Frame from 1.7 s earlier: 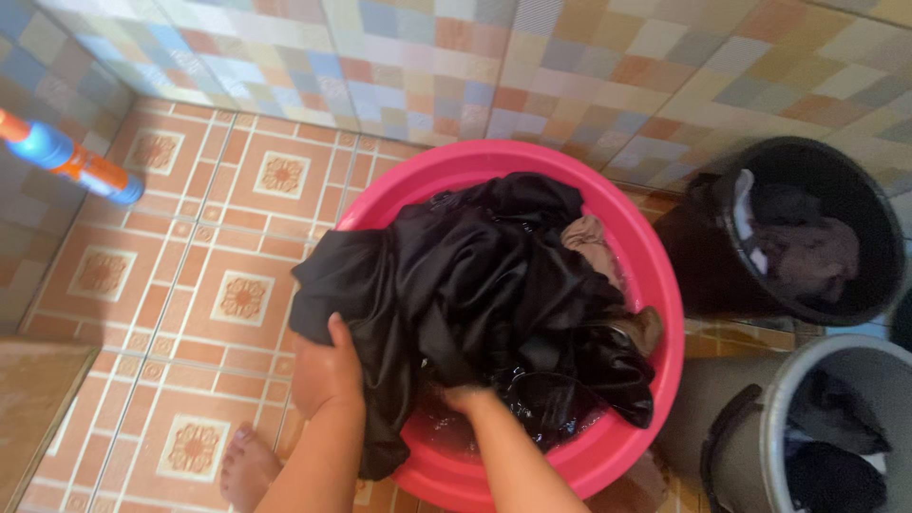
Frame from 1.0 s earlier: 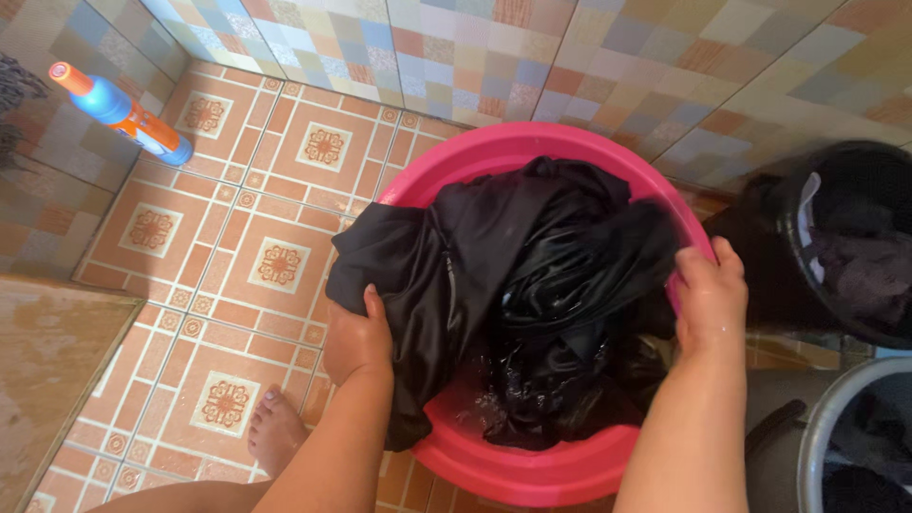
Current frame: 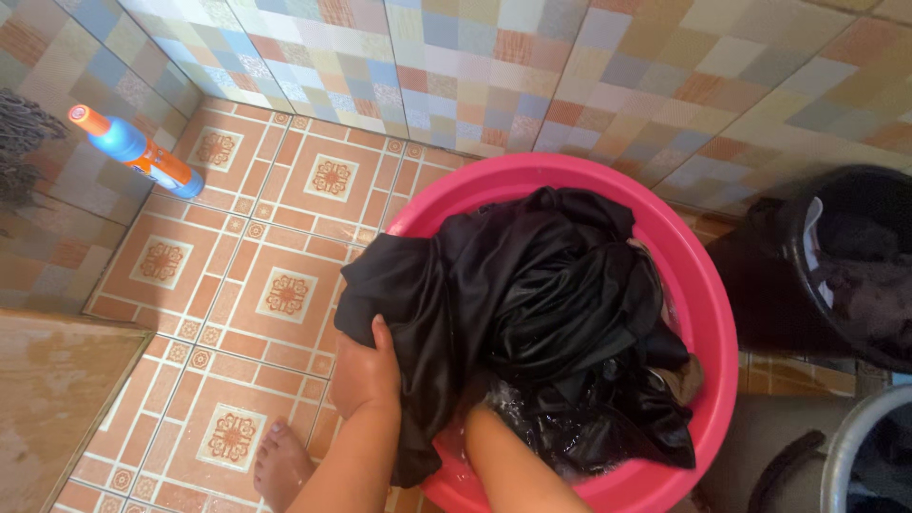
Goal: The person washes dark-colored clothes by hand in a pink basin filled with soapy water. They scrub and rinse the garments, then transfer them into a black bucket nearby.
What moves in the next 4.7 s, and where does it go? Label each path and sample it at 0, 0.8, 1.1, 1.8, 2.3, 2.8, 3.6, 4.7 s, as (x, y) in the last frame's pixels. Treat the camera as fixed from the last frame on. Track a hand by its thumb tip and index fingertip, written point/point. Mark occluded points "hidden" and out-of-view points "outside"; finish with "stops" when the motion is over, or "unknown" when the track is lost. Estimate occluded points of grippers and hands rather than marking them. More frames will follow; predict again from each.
black satin garment: (492, 316) (471, 337) (476, 334) (469, 323) (472, 334) (467, 343) (475, 355) (445, 340)
right hand: (425, 354)/(420, 357) (476, 351)/(491, 310) (467, 438)/(468, 404) (487, 277)/(484, 234) (577, 406)/(568, 387) (522, 308)/(534, 269) (612, 470)/(610, 425) (528, 355)/(524, 344)

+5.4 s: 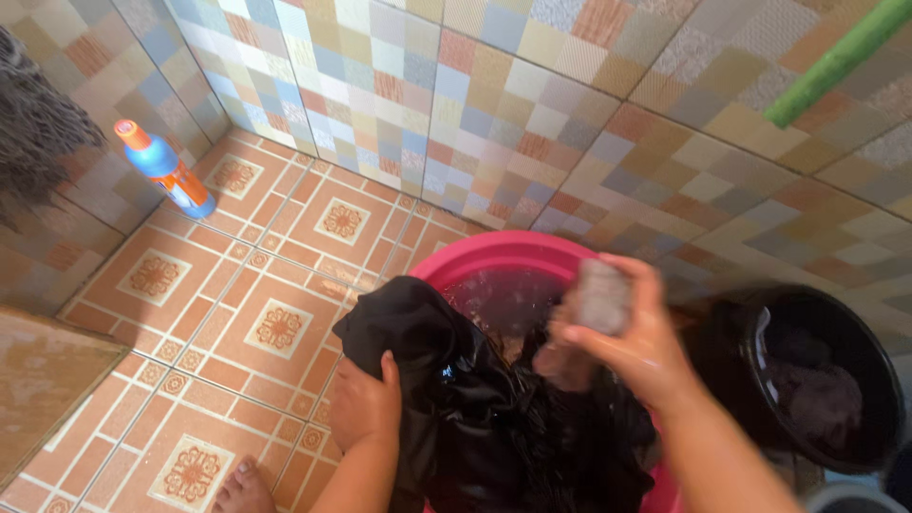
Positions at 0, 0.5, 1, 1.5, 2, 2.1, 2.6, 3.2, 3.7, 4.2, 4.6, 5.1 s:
black satin garment: (470, 406) (478, 342) (511, 371) stops
beige underwear with white lining: (584, 325) (495, 334) (481, 301) (472, 311) (495, 287) (492, 303) (518, 302) (553, 317) (558, 334) (556, 303) (558, 266) (534, 290)
left hand: (388, 354)/(344, 360) (459, 371)/(454, 350) (452, 308)/(458, 306) (466, 309)/(481, 311) (467, 319)/(459, 299) (472, 345)/(471, 317) (511, 292)/(493, 295) (464, 303)/(459, 301) (482, 356)/(474, 353) (484, 299)/(463, 295) (480, 254)/(461, 252) (532, 276)/(533, 281)
right hand: (572, 339)/(606, 275) (498, 322)/(503, 301) (477, 319)/(478, 300) (461, 311)/(476, 305) (529, 296)/(533, 292) (509, 313)/(508, 308) (541, 298)/(538, 284) (667, 298)/(670, 316) (654, 343)/(651, 329) (676, 326)/(687, 313) (711, 275)/(729, 277) (553, 311)/(547, 287)

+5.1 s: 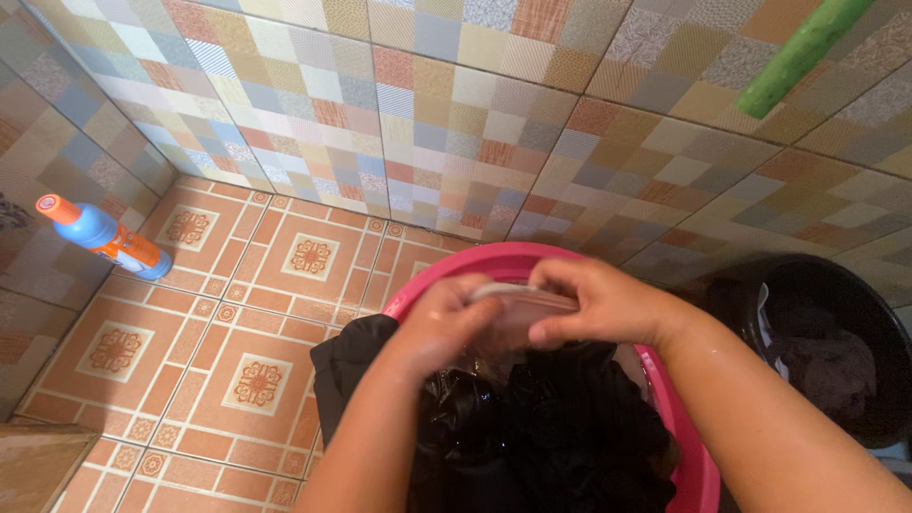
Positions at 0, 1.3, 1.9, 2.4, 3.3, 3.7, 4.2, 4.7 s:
beige underwear with white lining: (513, 316) (518, 278) (477, 310) (445, 334) (481, 308) (452, 350) (442, 358) (479, 346)
left hand: (507, 302)/(511, 305) (444, 273)/(457, 271) (439, 338)/(442, 338) (442, 320)/(456, 321) (465, 334)/(459, 324) (436, 304)/(462, 310) (450, 319)/(463, 335) (456, 314)/(469, 329)
right hand: (536, 338)/(527, 309) (642, 251)/(647, 221) (453, 347)/(458, 331) (437, 327)/(443, 332) (506, 300)/(516, 312) (424, 391)/(423, 372) (427, 356)/(440, 353) (500, 277)/(504, 304)

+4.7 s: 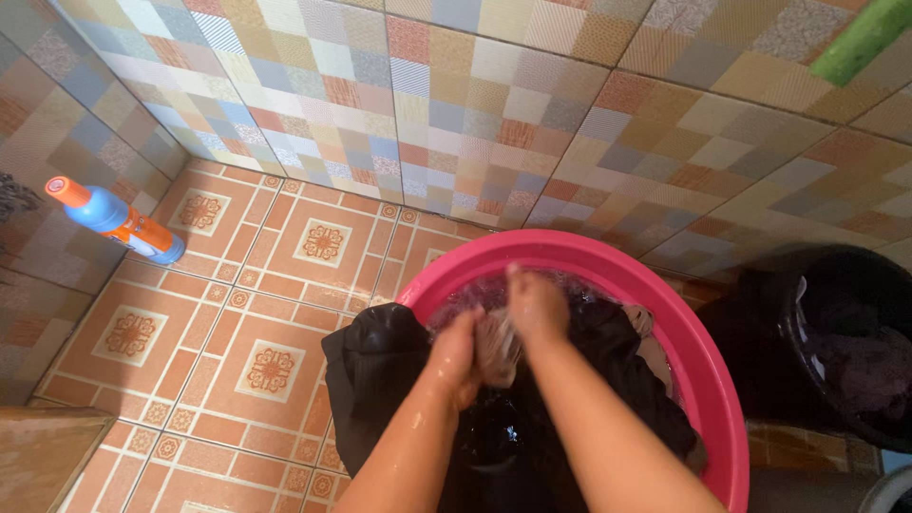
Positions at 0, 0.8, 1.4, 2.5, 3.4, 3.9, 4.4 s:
beige underwear with white lining: (496, 342) (456, 366) (509, 350) (513, 320) (533, 340) (505, 311) (485, 332)
left hand: (472, 309)/(485, 324) (455, 308)/(476, 322) (497, 320)/(505, 325) (478, 353)/(465, 343) (498, 278)/(508, 285) (477, 321)/(471, 302) (476, 353)/(468, 343)
right hand: (518, 270)/(522, 298) (423, 403)/(428, 393) (512, 283)/(515, 294) (475, 335)/(480, 349) (555, 264)/(524, 309) (524, 284)/(540, 273) (500, 333)/(509, 318)

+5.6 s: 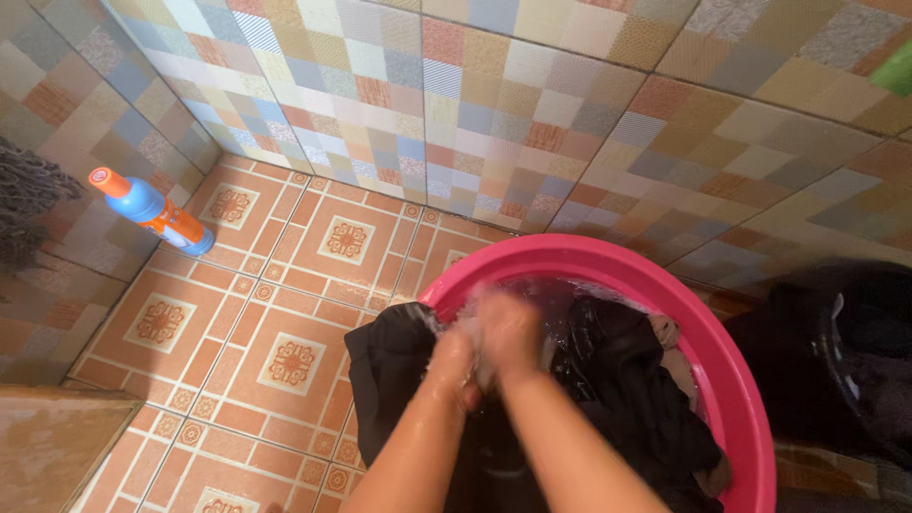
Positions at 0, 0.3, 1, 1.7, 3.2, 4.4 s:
beige underwear with white lining: (475, 335) (474, 323) (517, 317) (506, 357) (486, 338) (461, 348)
left hand: (483, 313)/(494, 316) (474, 309)/(493, 308) (490, 321)/(493, 318) (488, 327)/(504, 332) (477, 317)/(495, 320) (464, 312)/(479, 311)
right hand: (483, 299)/(489, 309) (490, 291)/(492, 313) (549, 299)/(558, 302) (503, 313)/(504, 323) (490, 319)/(498, 333) (461, 354)/(463, 357)

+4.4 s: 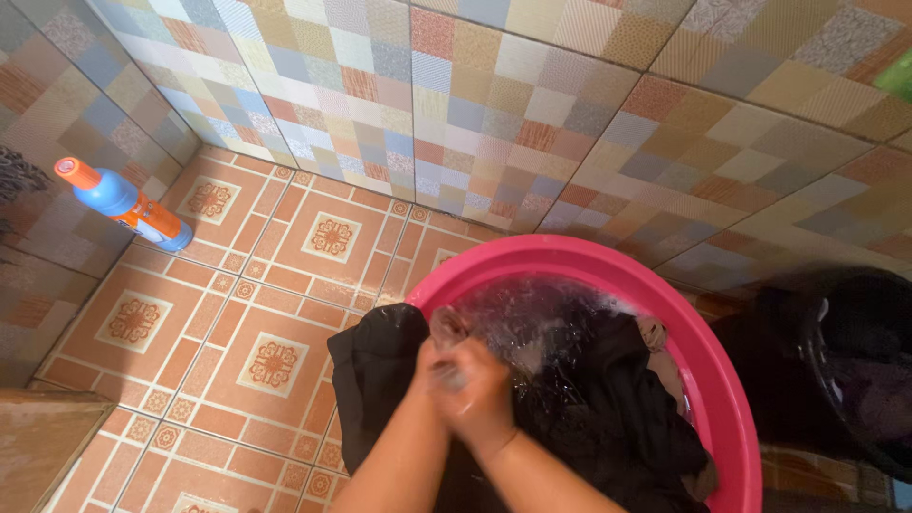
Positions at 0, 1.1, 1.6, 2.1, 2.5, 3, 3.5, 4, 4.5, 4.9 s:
beige underwear with white lining: (449, 345) (495, 343) (500, 330) (561, 347) (547, 351) (545, 365) outside (893, 353) (893, 353) hidden
brown garment: hidden hidden hidden hidden hidden hidden (535, 354) (513, 367) (564, 377) (756, 408)
left hand: (453, 308)/(468, 306) (477, 318)/(494, 317) (493, 318)/(503, 328) (546, 319)/(575, 334) (581, 381)/(584, 388) (572, 406)/(546, 382) (523, 412)/(508, 360) (507, 434)/(474, 399) (522, 415)/(504, 325) (624, 420)/(615, 353)
right hand: (449, 351)/(451, 354) (494, 275)/(502, 290) (517, 345)/(511, 325) (592, 279)/(586, 259) (562, 332)/(547, 278) (551, 320)/(558, 337) (843, 313)/(884, 295) (523, 390)/(535, 360) (597, 374)/(589, 345) (875, 417)/outside

